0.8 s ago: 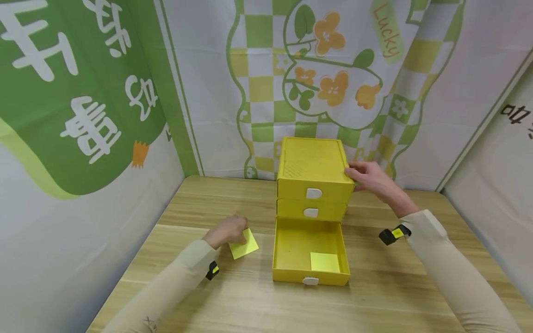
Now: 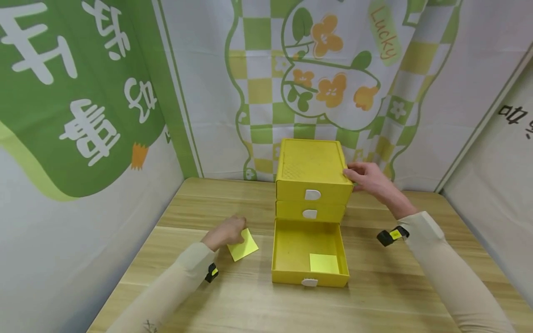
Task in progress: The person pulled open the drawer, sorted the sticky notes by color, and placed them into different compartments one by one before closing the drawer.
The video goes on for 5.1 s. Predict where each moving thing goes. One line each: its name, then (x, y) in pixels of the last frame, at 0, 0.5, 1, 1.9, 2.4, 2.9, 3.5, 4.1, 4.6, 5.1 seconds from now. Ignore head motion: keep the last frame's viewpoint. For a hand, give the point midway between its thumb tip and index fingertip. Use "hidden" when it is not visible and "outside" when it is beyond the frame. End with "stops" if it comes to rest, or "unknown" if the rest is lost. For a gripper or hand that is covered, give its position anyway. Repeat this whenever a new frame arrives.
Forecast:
yellow sticky note: (243, 246) (243, 246) (248, 234) (288, 236) (295, 255) (294, 261) (293, 256) stops
left hand: (236, 234) (232, 228) (242, 217) (280, 219) (292, 238) (294, 249) (294, 249) (308, 266) (312, 284) (308, 292)

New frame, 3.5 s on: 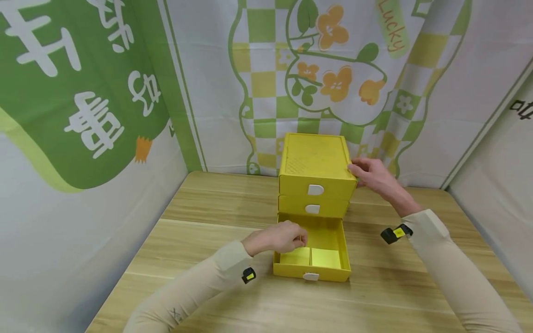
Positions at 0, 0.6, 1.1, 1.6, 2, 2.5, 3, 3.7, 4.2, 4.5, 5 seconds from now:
yellow drawer with white handle: (312, 251) (312, 251) (312, 251) (312, 251) (312, 249) (311, 245) (309, 243) (311, 232) (311, 225) (309, 223) (307, 221)
left hand: (296, 244) (310, 261) (313, 279) (309, 287) (311, 284) (306, 277) (304, 271) (308, 251) (308, 238) (310, 235) (310, 232)

